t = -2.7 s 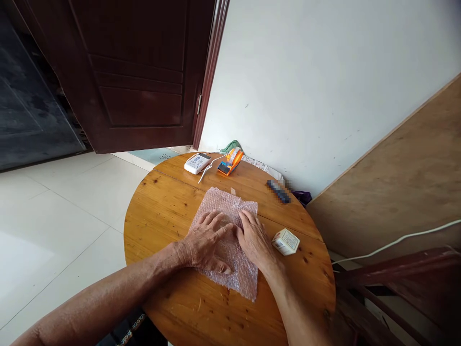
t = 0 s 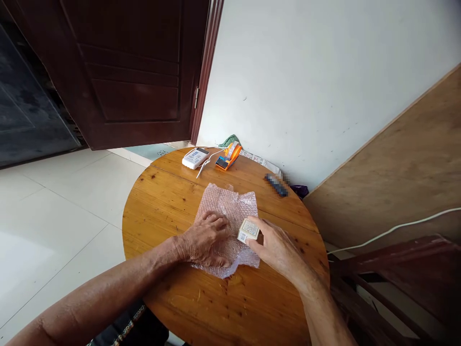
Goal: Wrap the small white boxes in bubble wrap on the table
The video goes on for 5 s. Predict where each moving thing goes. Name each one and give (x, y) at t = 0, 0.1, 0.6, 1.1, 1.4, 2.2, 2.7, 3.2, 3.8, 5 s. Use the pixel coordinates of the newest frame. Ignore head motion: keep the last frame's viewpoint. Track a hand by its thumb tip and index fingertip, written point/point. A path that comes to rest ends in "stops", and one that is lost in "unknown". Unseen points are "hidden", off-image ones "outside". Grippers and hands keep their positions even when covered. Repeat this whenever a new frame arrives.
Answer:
small white box: (249, 231) (246, 227) (242, 228) (239, 238) (232, 233) (229, 233) (230, 231) (229, 232) (233, 234) (233, 234)
pink bubble wrap sheet: (229, 229) (228, 228) (227, 226) (228, 228) (226, 226) (226, 226) (226, 226) (226, 226) (226, 226) (232, 218)
left hand: (228, 265)/(235, 234) (226, 268)/(236, 235) (223, 267)/(239, 240) (215, 256)/(232, 222) (214, 255)/(231, 218) (213, 255)/(230, 217) (212, 255)/(230, 215) (213, 255)/(230, 215) (204, 277)/(221, 251) (223, 228)/(222, 231)
right hand: (252, 237)/(245, 220) (249, 232)/(244, 215) (244, 228)/(241, 214) (241, 243)/(238, 223) (234, 242)/(231, 217) (233, 242)/(232, 220) (234, 240)/(233, 218) (233, 240)/(233, 219) (240, 280)/(236, 254) (242, 231)/(240, 235)

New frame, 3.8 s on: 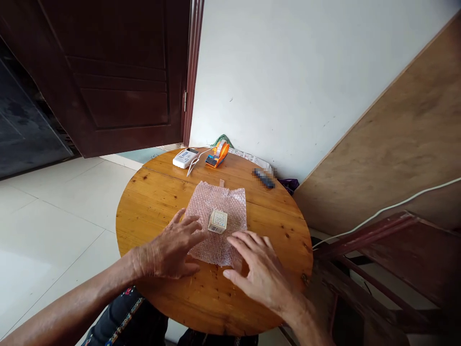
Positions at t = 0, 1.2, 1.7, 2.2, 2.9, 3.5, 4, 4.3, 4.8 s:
pink bubble wrap sheet: (216, 223) (220, 209) (223, 214) (223, 215) (224, 209) (221, 210) (218, 209) stops
left hand: (195, 264)/(210, 239) (212, 219)/(211, 221) (213, 220)/(211, 223) (212, 221)/(215, 220) (215, 219)/(218, 219) (196, 213)/(204, 207) (193, 214)/(190, 208) (193, 215)/(187, 215) (190, 212)/(186, 211)
right hand: (229, 264)/(225, 241) (229, 220)/(228, 224) (230, 223)/(231, 227) (230, 222)/(234, 228) (227, 228)/(220, 230) (216, 233)/(213, 224) (215, 229)/(213, 226) stops

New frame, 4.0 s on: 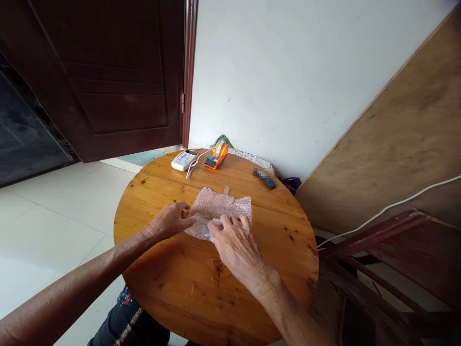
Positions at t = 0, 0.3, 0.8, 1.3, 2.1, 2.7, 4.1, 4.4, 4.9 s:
pink bubble wrap sheet: (218, 212) (217, 212) (218, 212) (216, 210) (229, 213) (233, 222) (230, 220) (225, 217) (222, 212)
left hand: (193, 219)/(190, 211) (192, 220)/(187, 219) (189, 217)/(185, 215) (200, 224)/(191, 228) (213, 239)/(222, 245) (214, 235)/(218, 244) (215, 236)/(226, 239) stops
right hand: (215, 234)/(214, 231) (215, 234)/(214, 230) (215, 234)/(214, 231) (215, 233)/(213, 231) (225, 243)/(218, 224) (255, 236)/(258, 225) (235, 226)/(238, 213) (229, 219)/(232, 212) (226, 219)/(230, 211)

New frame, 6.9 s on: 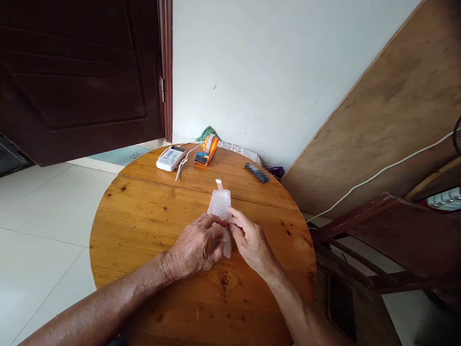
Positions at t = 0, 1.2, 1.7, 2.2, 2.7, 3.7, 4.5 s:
pink bubble wrap sheet: (220, 212) (224, 214) (223, 229) (220, 243) (219, 250) (212, 233) (211, 233)
left hand: (221, 243)/(223, 242) (219, 243)/(220, 241) (216, 239)/(215, 222) (212, 242)/(212, 235) (210, 256)/(214, 240) (219, 235)/(214, 209) (217, 227)/(209, 203)
right hand: (232, 222)/(224, 208) (222, 207)/(217, 201) (227, 229)/(220, 225) (226, 249)/(217, 246) (229, 257)/(215, 246) (214, 216)/(213, 222) (217, 215)/(216, 225)

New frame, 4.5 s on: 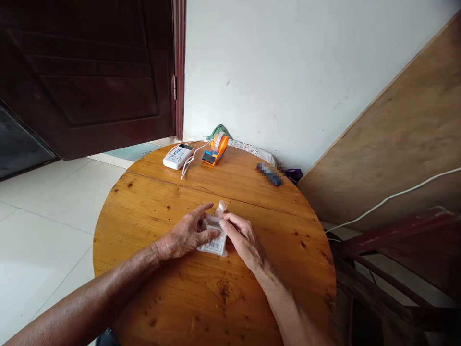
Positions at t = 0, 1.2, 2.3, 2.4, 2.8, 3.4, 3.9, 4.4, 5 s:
left hand: (219, 232)/(214, 205) (209, 225)/(211, 209) (212, 224)/(212, 219) stops
right hand: (221, 218)/(219, 229) (220, 209)/(216, 215) (221, 212)/(218, 215) (221, 214)/(217, 216) (221, 220)/(215, 223) (220, 226)/(212, 228) (227, 223)/(222, 228) (224, 227)/(213, 225) (226, 227)/(217, 226)

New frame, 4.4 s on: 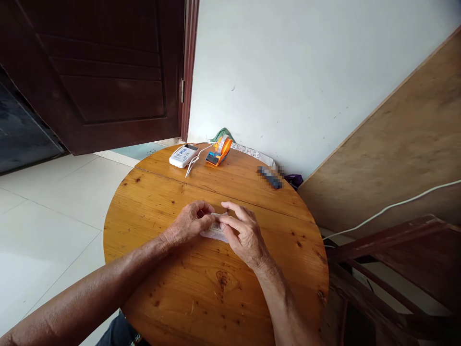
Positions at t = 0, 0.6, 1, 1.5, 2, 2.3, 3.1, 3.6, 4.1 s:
right hand: (225, 222)/(215, 220) (227, 222)/(219, 222) (228, 222)/(220, 223) (229, 222)/(221, 222) (228, 223)/(220, 222) (227, 223)/(220, 221) (227, 222)/(221, 218) (228, 223)/(218, 218) (233, 219)/(224, 220)

